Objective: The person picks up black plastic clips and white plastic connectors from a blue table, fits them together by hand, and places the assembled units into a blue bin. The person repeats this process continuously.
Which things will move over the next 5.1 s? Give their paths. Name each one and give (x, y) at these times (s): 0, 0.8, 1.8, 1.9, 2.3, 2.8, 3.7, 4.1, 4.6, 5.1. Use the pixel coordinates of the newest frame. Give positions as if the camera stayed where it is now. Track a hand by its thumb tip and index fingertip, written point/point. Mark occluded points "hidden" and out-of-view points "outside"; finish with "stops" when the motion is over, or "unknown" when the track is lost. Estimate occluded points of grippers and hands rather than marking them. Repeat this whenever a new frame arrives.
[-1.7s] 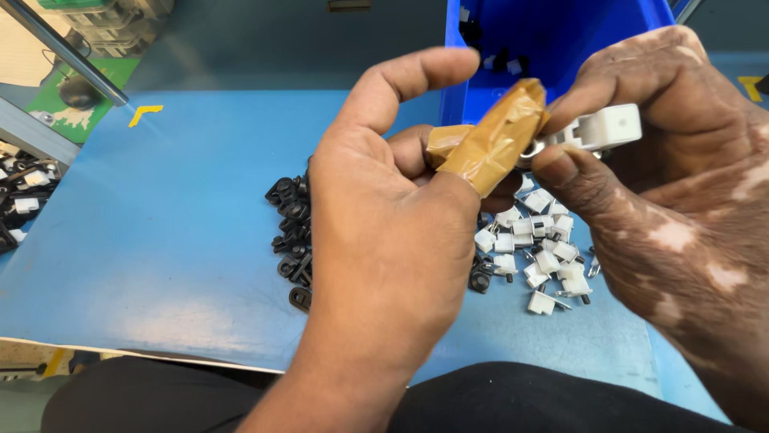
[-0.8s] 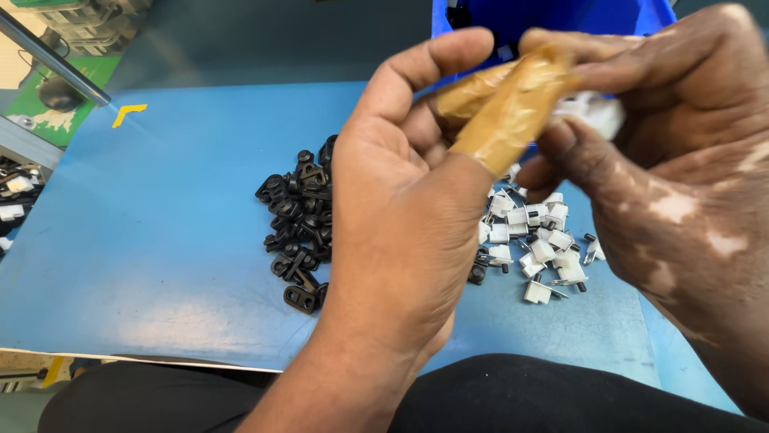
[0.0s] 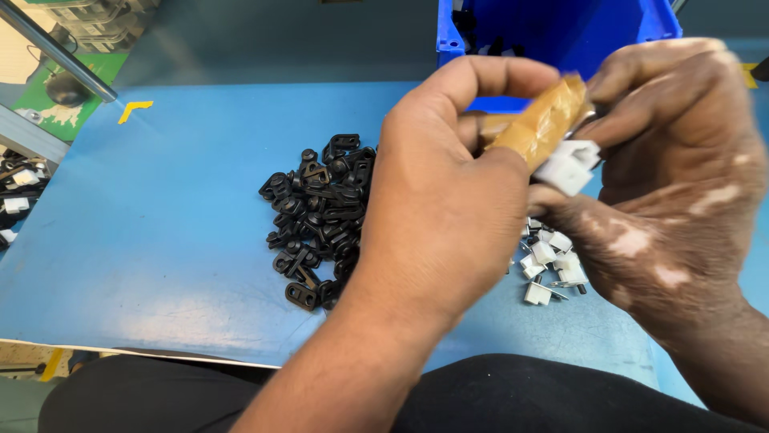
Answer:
white plastic connector: hidden (559, 211) (517, 205) (511, 197) (508, 172) (471, 167) (473, 125) (485, 103) (475, 112) (503, 97)
black plastic clip: hidden hidden (388, 171) (371, 164) (403, 173) (461, 194) (459, 178) (461, 125) (451, 157) (467, 129)
left hand: (562, 94)/(559, 74) (446, 207)/(456, 183) (423, 160)/(409, 177) (388, 164)/(391, 154) (359, 166)/(382, 165) (430, 183)/(442, 170) (429, 162)/(435, 119) (440, 162)/(435, 68) (449, 99)/(436, 87) (443, 119)/(434, 115)
right hand: (521, 211)/(604, 136) (538, 188)/(525, 140) (508, 229)/(509, 207) (502, 223)/(504, 202) (506, 186)/(501, 167) (471, 186)/(474, 159) (472, 149)/(468, 109) (477, 137)/(493, 78) (469, 146)/(503, 90) (487, 126)/(534, 67)

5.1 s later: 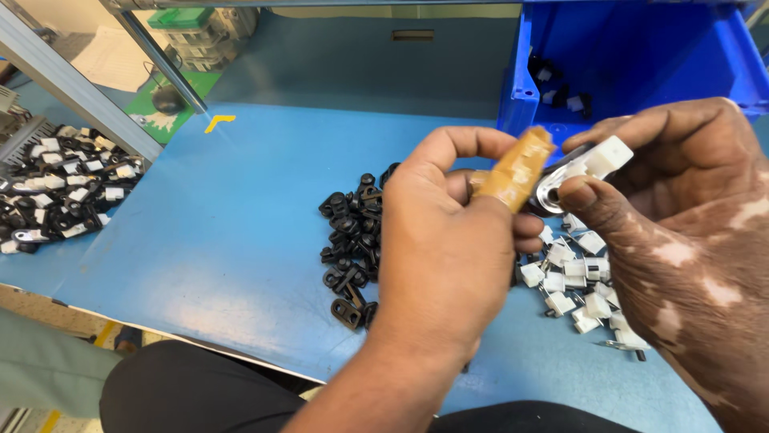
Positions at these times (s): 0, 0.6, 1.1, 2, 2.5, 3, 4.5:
white plastic connector: (597, 162) (668, 169) (629, 163) (643, 199) (622, 184) (607, 204) hidden
black plastic clip: (553, 186) (590, 173) (589, 149) (630, 165) (593, 160) (584, 190) hidden
left hand: (529, 174)/(516, 167) (564, 154)/(550, 137) (554, 155)/(519, 115) (586, 161)/(583, 115) (553, 92)/(557, 91) (557, 161)/(582, 166) (500, 273)/(515, 261)
right hand: (579, 189)/(633, 137) (595, 175)/(612, 159) (582, 193)/(628, 141) (570, 228)/(707, 108) (587, 195)/(670, 129) (589, 237)/(631, 156) (557, 248)/(558, 214)

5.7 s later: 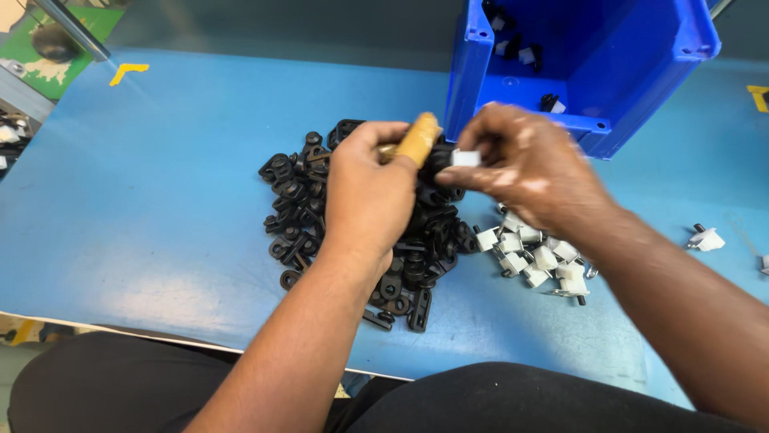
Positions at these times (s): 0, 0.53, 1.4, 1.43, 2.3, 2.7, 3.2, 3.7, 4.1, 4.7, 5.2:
white plastic connector: (465, 159) (503, 155) (501, 155) (504, 151) (532, 138) (560, 100) (616, 94) (593, 116) (583, 147) (593, 163) (566, 76)
black plastic clip: (387, 149) (393, 178) (470, 170) (476, 170) (486, 189) (499, 140) (541, 116) (529, 103) (547, 115) (581, 118) (578, 63)
left hand: (424, 137)/(422, 135) (368, 171)/(391, 157) (448, 162)/(469, 159) (453, 167)/(471, 155) (486, 138)/(478, 100) (476, 108)/(459, 53) (485, 111)/(464, 70) (497, 96)/(483, 56) (516, 56)/(523, 29) (530, 100)/(535, 70) (469, 217)/(459, 201)
right hand: (450, 190)/(475, 166) (498, 163)/(508, 153) (516, 177)/(515, 140) (516, 174)/(515, 138) (510, 183)/(557, 127) (519, 131)/(591, 74) (535, 109)/(557, 87) (548, 122)/(568, 80) (541, 192)/(609, 115) (540, 223)/(636, 132) (615, 110)/(678, 23)

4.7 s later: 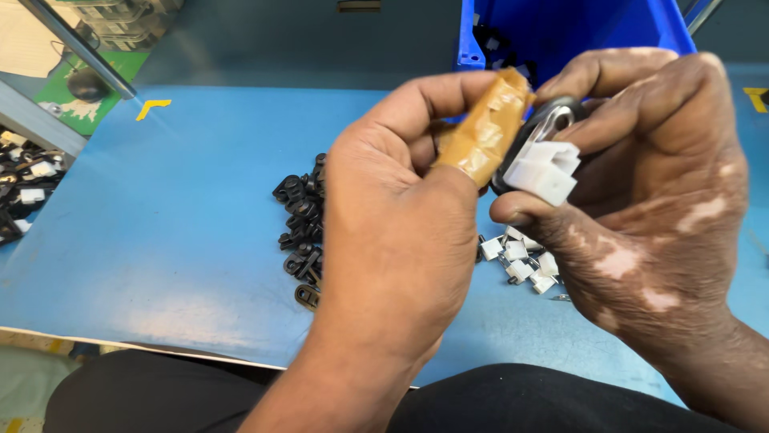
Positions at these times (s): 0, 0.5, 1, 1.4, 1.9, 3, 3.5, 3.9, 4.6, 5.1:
white plastic connector: (543, 171) (545, 95) (521, 74) stops
black plastic clip: (535, 135) (555, 83) (532, 75) stops
white plastic connector: hidden hidden hidden (506, 238) (552, 144) (477, 195) (490, 195) (499, 137) (538, 134) (561, 119)
black plastic clip: hidden hidden (474, 223) (394, 207) (389, 196) (456, 213) (469, 209) (495, 171) (508, 160) (522, 150)
left hand: (498, 122)/(503, 96) (465, 225)/(456, 211) (444, 236)/(462, 211) (375, 227)/(375, 193) (368, 215)/(383, 201) (432, 215)/(451, 201) (444, 201)/(459, 192) (486, 176)/(474, 130) (469, 155)/(473, 110) (492, 130)/(474, 127)
right hand: (509, 222)/(585, 144) (594, 123)/(645, 43) (496, 206)/(509, 194) (493, 257)/(495, 246) (536, 156)/(558, 139) (493, 212)/(485, 187) (497, 207)/(493, 185) (509, 149)/(500, 126) (528, 152)/(563, 104) (536, 158)/(589, 78)

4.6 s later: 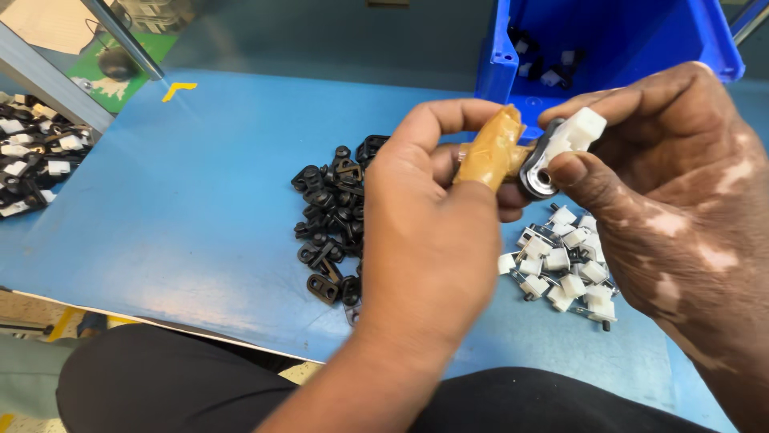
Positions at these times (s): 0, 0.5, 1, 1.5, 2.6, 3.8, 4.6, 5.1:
white plastic connector: (574, 136) (602, 121) (596, 100) (547, 158) (609, 109) hidden hidden hidden
black plastic clip: (537, 162) (551, 155) (543, 101) (519, 164) (600, 114) (596, 75) stops
left hand: (501, 154)/(508, 108) (526, 129)/(505, 127) (498, 128)/(484, 86) (509, 104)/(500, 59) (456, 212)/(450, 191) (259, 257)/(252, 245) (266, 271)/(250, 246) (266, 273)/(248, 246)
right hand: (563, 154)/(604, 107) (573, 160)/(635, 81) (551, 124)/(563, 85) (537, 187)/(570, 137) (609, 183)/(641, 107) (508, 267)/(501, 247) stops

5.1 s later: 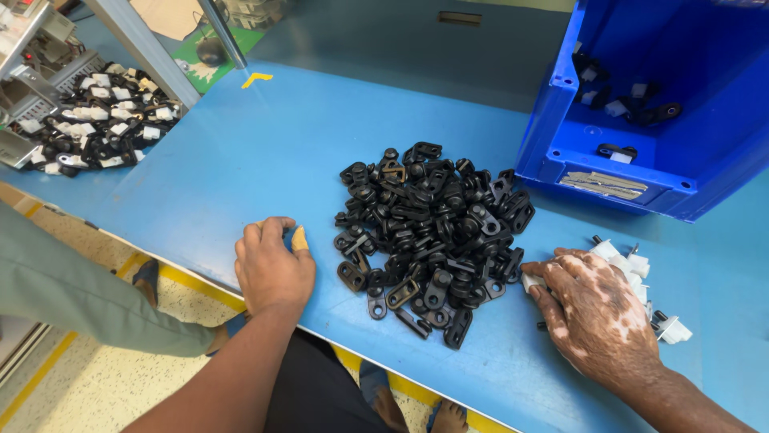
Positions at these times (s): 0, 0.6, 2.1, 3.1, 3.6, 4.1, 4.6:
white plastic connector: (531, 281) (531, 281) (531, 281) (577, 267) (656, 291) (635, 264) (654, 267)
black plastic clip: hidden hidden hidden (341, 177) (520, 261) (597, 277) (613, 251)
left hand: (300, 252)/(289, 225) (305, 242)/(294, 226) (288, 259)/(294, 234) (343, 199)/(335, 171) (502, 228)/(527, 241) (584, 243)/(608, 246) (605, 228)/(632, 257)
right hand: (532, 290)/(530, 271) (539, 289)/(537, 270) (532, 288)/(528, 263) (583, 275)/(579, 262) (649, 301)/(634, 281) (650, 278)/(639, 253) (678, 289)/(671, 252)

